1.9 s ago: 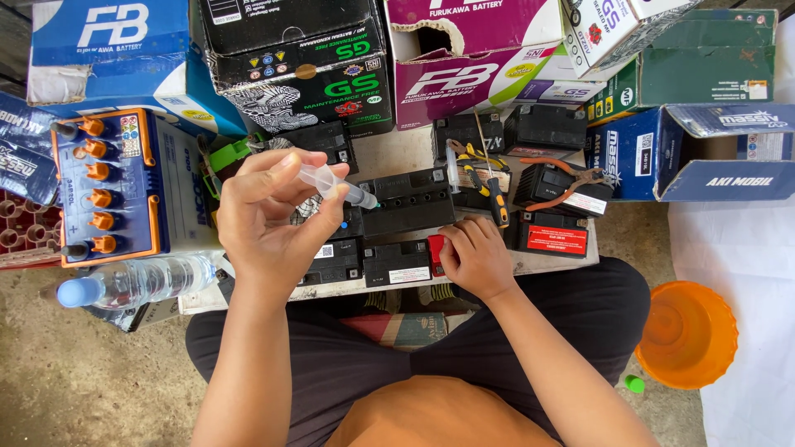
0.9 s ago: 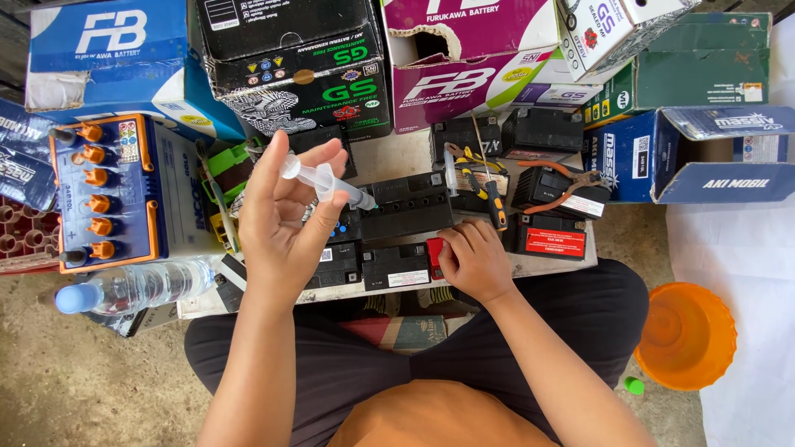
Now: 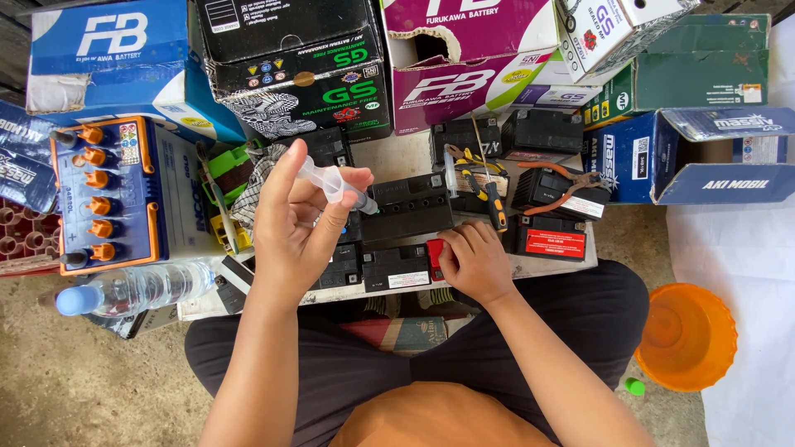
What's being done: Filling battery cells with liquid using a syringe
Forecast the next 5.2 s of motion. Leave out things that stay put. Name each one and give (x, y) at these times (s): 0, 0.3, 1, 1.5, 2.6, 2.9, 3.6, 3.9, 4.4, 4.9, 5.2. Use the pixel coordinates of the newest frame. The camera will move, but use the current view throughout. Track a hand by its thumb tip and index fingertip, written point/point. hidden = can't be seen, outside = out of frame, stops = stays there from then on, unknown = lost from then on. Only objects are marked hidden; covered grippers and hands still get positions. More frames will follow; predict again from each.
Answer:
clear plastic syringe with needle: (338, 187) (338, 191) (337, 191) (338, 191) (350, 187) (352, 181) (362, 137) (358, 124) (358, 118) (362, 120) (371, 120)
left hand: (353, 200)/(306, 146) (346, 197)/(297, 152) (349, 198)/(302, 159) (350, 199)/(305, 160) (359, 199)/(329, 145) (361, 194)/(310, 120) (370, 155)/(350, 93) (367, 139)/(319, 61) (371, 134)/(326, 54) (375, 140)/(330, 61) (377, 142)/(369, 87)
right hand: (449, 243)/(443, 232) (449, 243)/(443, 233) (449, 243)/(442, 232) (449, 243)/(442, 232) (452, 245)/(450, 232) (491, 229)/(497, 221) (435, 126)/(432, 74) (360, 100)/(346, 50) (353, 87)/(342, 59) (350, 83)/(342, 70) (361, 75)/(352, 70)

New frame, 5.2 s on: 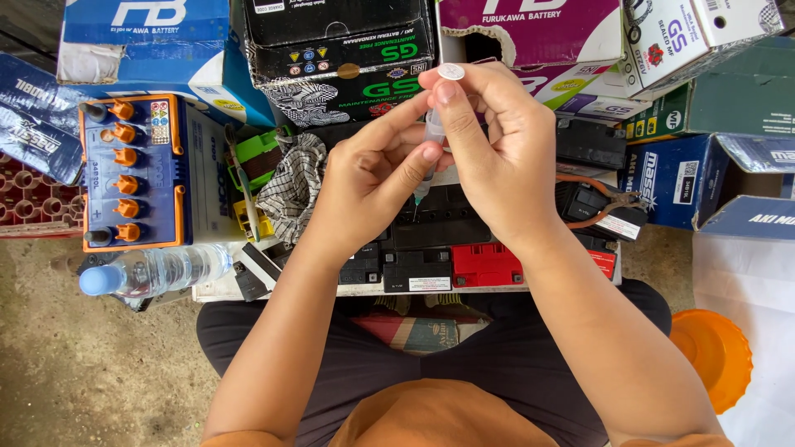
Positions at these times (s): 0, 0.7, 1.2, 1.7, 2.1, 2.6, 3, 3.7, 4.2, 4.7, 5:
clear plastic syringe with needle: (435, 133) (442, 135) (447, 135) (449, 135) (450, 134) (453, 134) (455, 134) (457, 134) (460, 131) (457, 134) (455, 136)
left hand: (434, 155)/(433, 95) (441, 159)/(450, 127) (446, 159)/(456, 124) (449, 157)/(458, 123) (450, 157)/(458, 125) (451, 159)/(458, 126) (453, 160)/(463, 128) (455, 162)/(465, 130) (459, 157)/(467, 124) (458, 161)/(465, 129) (454, 164)/(462, 133)
right hand: (441, 89)/(425, 79) (452, 91)/(438, 77) (457, 89)/(446, 75) (459, 88)/(450, 75) (463, 87)/(451, 73) (466, 84)/(456, 71) (469, 83)/(459, 68) (476, 80)/(463, 66) (481, 75)/(468, 61) (473, 82)/(461, 66) (471, 81)/(461, 66)

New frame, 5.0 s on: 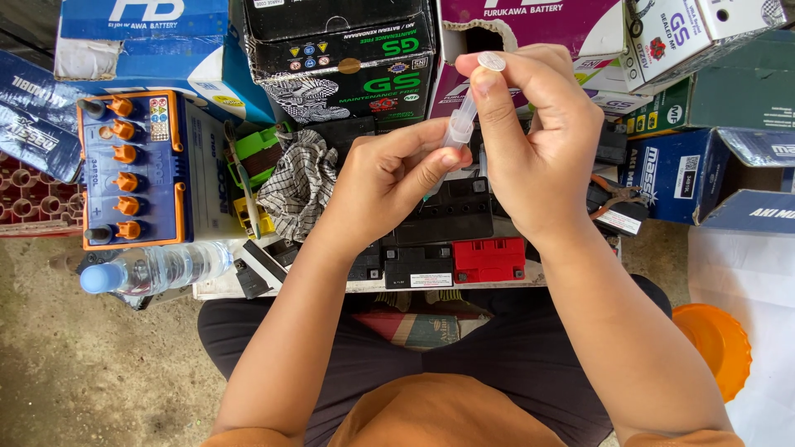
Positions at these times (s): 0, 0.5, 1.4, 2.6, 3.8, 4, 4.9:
clear plastic syringe with needle: (458, 132) (457, 134) (456, 139) (525, 195) (505, 315) (504, 318) (495, 313)
left hand: (458, 160)/(465, 128) (455, 162)/(463, 130) (453, 166)/(461, 134) (472, 230)/(459, 138) (470, 269)/(496, 274) (468, 268)/(497, 276) (461, 262)/(492, 274)
right hand: (476, 75)/(465, 60) (476, 77)/(466, 62) (478, 79)/(466, 65) (503, 205)/(501, 163) (507, 393)/(505, 300) (551, 428)/(504, 305) (555, 412)/(498, 300)

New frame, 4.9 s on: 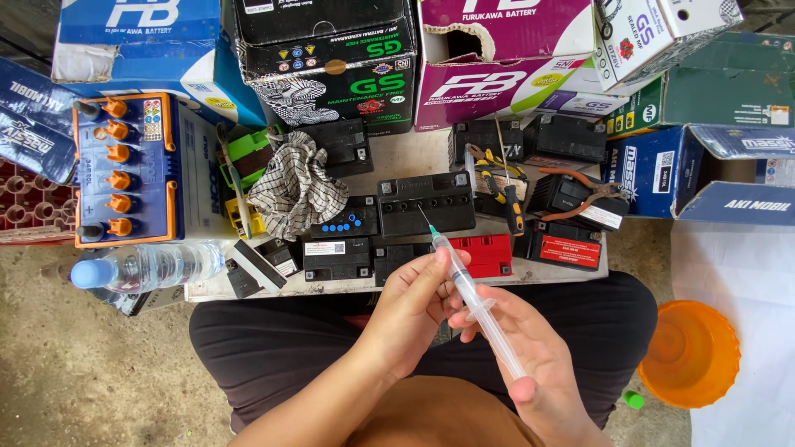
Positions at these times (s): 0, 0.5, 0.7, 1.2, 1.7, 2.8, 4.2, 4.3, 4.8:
clear plastic syringe with needle: (473, 299) (471, 298) (471, 298) (470, 295) (469, 292) (465, 289) (462, 284) stops
right hand: (524, 387)/(477, 288) (521, 384)/(476, 287) (520, 380)/(475, 290) (512, 373)/(477, 287) (502, 368)/(476, 289) (493, 361)/(473, 289) (488, 352)/(473, 289) (487, 350)/(473, 288) (481, 348)/(472, 290)

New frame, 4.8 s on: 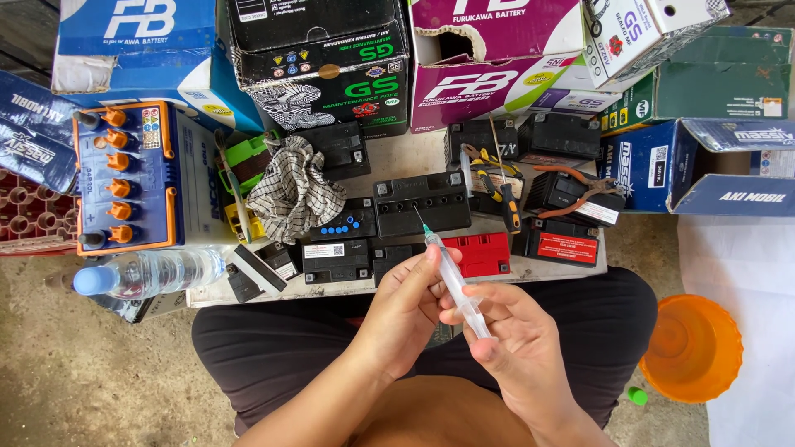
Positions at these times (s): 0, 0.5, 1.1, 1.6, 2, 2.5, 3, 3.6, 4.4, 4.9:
clear plastic syringe with needle: (456, 283) (453, 281) (451, 280) (449, 276) (447, 276) (477, 311) (631, 318) (692, 363) (701, 349) (689, 338)
left hand: (431, 250)/(463, 262) (430, 252)/(462, 264) (430, 254)/(461, 265) (430, 254)/(461, 263) (428, 254)/(461, 264) (471, 291)/(493, 293) (584, 363)/(601, 336) (658, 383)/(674, 380) (682, 356)/(695, 362) (658, 344)/(662, 342)
right hand: (475, 347)/(467, 291) (467, 346)/(464, 293) (463, 337)/(461, 296) (460, 329)/(461, 297) (456, 330)/(458, 301) (478, 378)/(470, 349) (590, 359)/(593, 334) (665, 378)/(666, 383) (669, 356)/(688, 341) (662, 348)/(685, 331)

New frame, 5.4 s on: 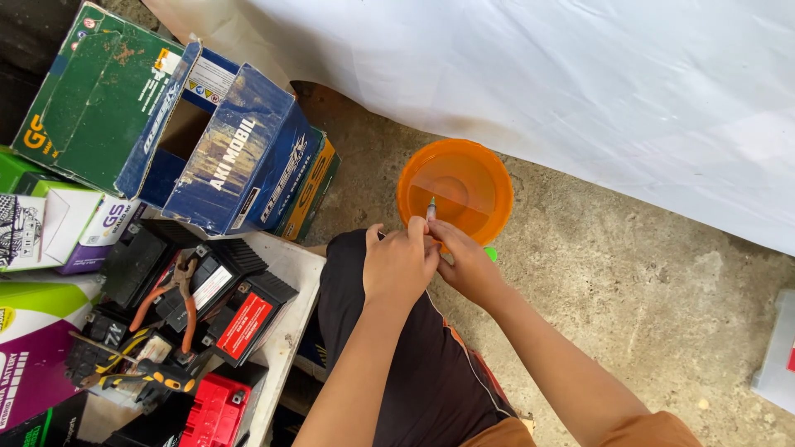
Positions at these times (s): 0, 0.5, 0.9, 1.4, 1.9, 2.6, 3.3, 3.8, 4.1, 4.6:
clear plastic syringe with needle: (430, 223) (431, 220) (432, 214) (429, 212) (433, 207) (435, 204) stops
left hand: (429, 245)/(419, 235) (410, 240)/(410, 228) (408, 239)/(409, 226) (413, 237)/(410, 224) (417, 230)/(414, 222) (422, 234)/(416, 221) stops
right hand: (437, 249)/(427, 225) (429, 245)/(423, 223) (427, 240)/(417, 226) (435, 234)/(417, 224) (434, 227)/(425, 224) stops

